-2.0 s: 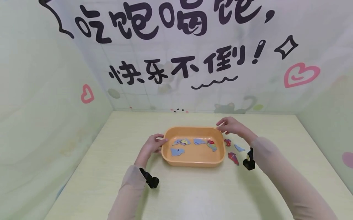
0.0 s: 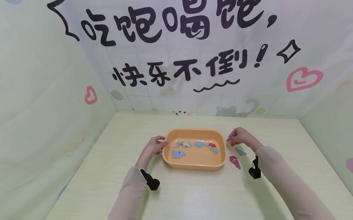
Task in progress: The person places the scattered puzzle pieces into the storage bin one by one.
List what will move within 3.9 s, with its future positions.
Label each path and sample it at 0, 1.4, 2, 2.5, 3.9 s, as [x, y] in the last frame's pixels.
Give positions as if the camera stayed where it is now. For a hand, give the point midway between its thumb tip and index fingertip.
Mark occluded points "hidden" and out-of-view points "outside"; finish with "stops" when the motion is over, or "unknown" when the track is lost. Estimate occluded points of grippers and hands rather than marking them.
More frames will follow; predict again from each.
small red puzzle piece: [231, 140] [199, 144] [193, 148] stops
right hand: [223, 141] [192, 143] [186, 148] [188, 143] [230, 143]

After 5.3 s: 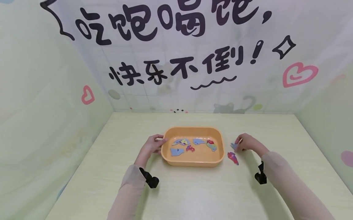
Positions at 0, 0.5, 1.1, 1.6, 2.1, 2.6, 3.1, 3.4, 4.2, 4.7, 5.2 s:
light blue puzzle piece: [235, 146] [233, 141] [216, 138] [202, 144] [201, 149] stops
long red and purple puzzle piece: [233, 158] [233, 158] [233, 158] [233, 158] [233, 158] [233, 158] [233, 158] [233, 158] [233, 157] [232, 156] [234, 146]
right hand: [230, 147] [228, 143] [211, 138] [200, 143] [197, 147] [197, 142] [207, 132] [215, 132] [226, 155] [226, 157] [227, 149]

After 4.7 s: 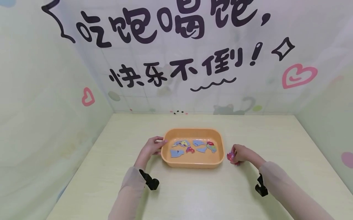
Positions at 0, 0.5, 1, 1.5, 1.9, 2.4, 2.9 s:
long red and purple puzzle piece: [232, 157] [233, 148] [229, 142] [211, 142] [203, 148] [200, 157] [199, 158]
right hand: [226, 159] [227, 151] [221, 143] [204, 144] [196, 149] [193, 156] [192, 153]

